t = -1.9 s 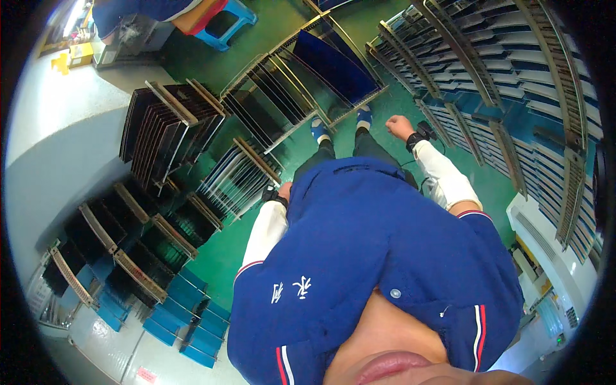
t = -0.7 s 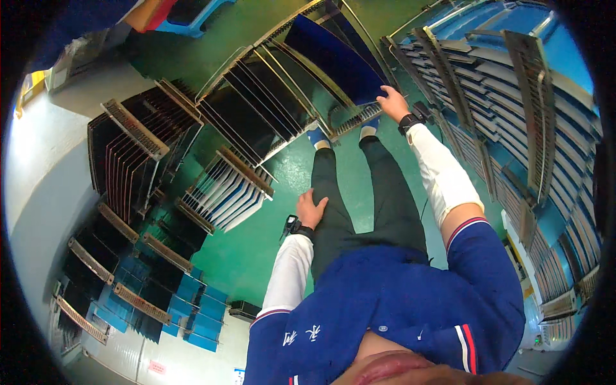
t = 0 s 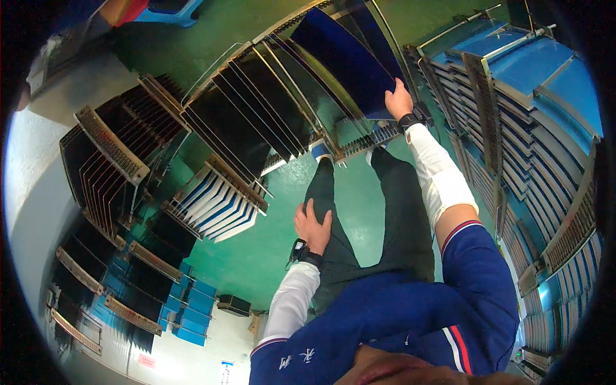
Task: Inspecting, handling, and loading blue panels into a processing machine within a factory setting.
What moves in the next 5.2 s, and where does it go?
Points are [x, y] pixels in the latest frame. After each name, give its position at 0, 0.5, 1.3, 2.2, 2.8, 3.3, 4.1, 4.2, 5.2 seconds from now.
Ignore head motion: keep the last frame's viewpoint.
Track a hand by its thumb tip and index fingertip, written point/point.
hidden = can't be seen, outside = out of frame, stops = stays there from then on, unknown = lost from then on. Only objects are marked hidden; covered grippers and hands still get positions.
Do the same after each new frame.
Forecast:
dark blue panel: [346, 64] [344, 60] [334, 67] [320, 74] [337, 82] [331, 80] stops
right hand: [390, 92]/[399, 80] [390, 89]/[396, 81] [381, 91]/[382, 89] [350, 115]/[355, 116] [372, 139]/[376, 139] [393, 208]/[395, 206] [384, 235]/[386, 229] [383, 235]/[386, 229] [392, 246]/[394, 240]

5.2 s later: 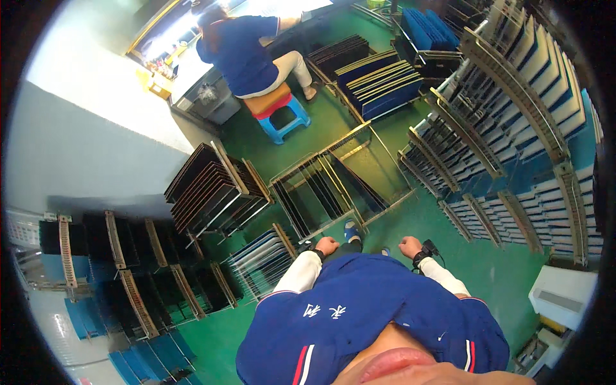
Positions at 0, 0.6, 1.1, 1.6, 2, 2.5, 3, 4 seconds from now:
left hand: [338, 244]/[335, 244] [350, 253]/[345, 252] [357, 254]/[352, 253] [362, 240]/[356, 240] [360, 230]/[355, 232] [339, 225]/[335, 228] [331, 233]/[325, 236] [339, 225]/[335, 229]
right hand: [401, 246]/[403, 245] [412, 273]/[414, 272] [416, 267]/[416, 268] [420, 278]/[421, 276] [416, 266]/[419, 265] [415, 256]/[417, 255] [404, 253]/[408, 254] [395, 261]/[398, 263]

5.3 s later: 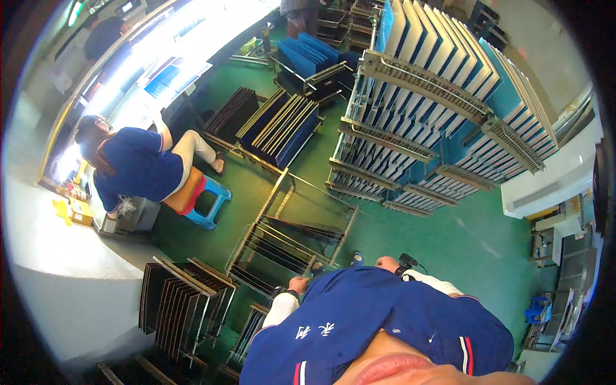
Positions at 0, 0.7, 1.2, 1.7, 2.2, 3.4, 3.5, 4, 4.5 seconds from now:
right hand: [375, 268]/[377, 267] [384, 260]/[385, 258] [382, 267]/[384, 265] [381, 276]/[384, 273] [381, 279]/[383, 275] [385, 262]/[387, 259] stops

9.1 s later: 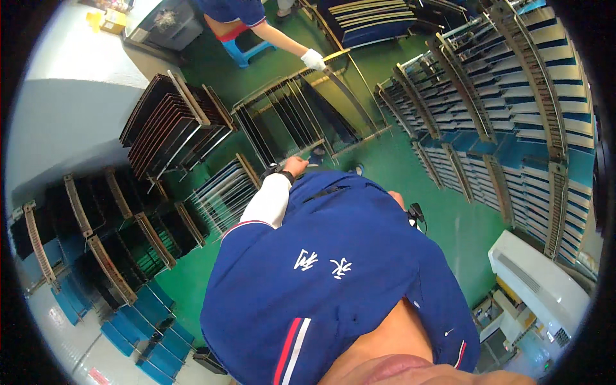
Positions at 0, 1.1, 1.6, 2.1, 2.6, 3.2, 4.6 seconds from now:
metal slotted panel rack: [342, 104] [342, 104] [342, 104] [342, 104] [342, 104] [371, 129] [398, 161]
dark blue panel: [328, 113] [328, 113] [328, 113] [328, 113] [328, 113] [355, 146] [380, 184]
dark blue panel: [350, 98] [350, 98] [350, 98] [343, 100] [349, 100] [369, 128] [399, 161]
left hand: [308, 163]/[303, 162] [306, 174]/[303, 176] [316, 183]/[314, 176] [320, 176]/[318, 169] [320, 179]/[319, 171] [325, 123]/[321, 122] [359, 141]/[352, 131]
right hand: [383, 196]/[386, 198] [373, 164]/[373, 167] [369, 147]/[367, 150] [367, 145]/[366, 147] [368, 143]/[368, 148] [390, 180]/[391, 183] [413, 232]/[412, 232]

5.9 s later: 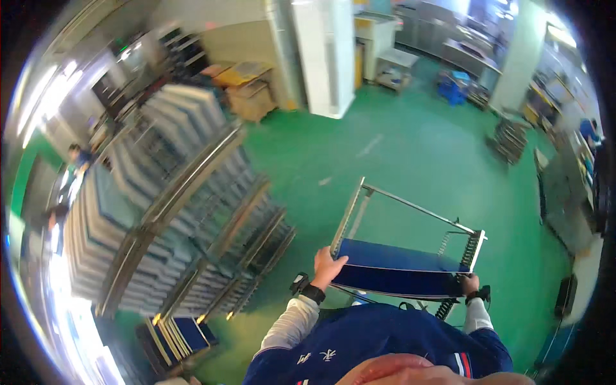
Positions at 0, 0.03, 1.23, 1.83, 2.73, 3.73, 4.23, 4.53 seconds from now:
metal slotted panel rack: [406, 245] [410, 242] [434, 185] [448, 164] [467, 127] [441, 73] [426, 63] [418, 61]
dark blue panel: [398, 281] [400, 276] [414, 205] [431, 180] [454, 142] [438, 85] [430, 73] [425, 71]
dark blue panel: [400, 258] [404, 253] [427, 176] [444, 151] [461, 115] [438, 68] [428, 60] [421, 59]
left hand: [345, 261]/[330, 250] [347, 257]/[333, 246] [402, 139]/[397, 132] [423, 118]/[418, 115] [443, 86]/[440, 82] [420, 51]/[416, 50] [413, 45]/[410, 46] [406, 47]/[403, 49]
right hand: [463, 281]/[462, 281] [462, 281]/[461, 281] [457, 240]/[456, 243] [469, 203]/[469, 206] [486, 158]/[486, 159] [466, 90]/[467, 91] [456, 75]/[456, 76] [444, 68]/[444, 68]

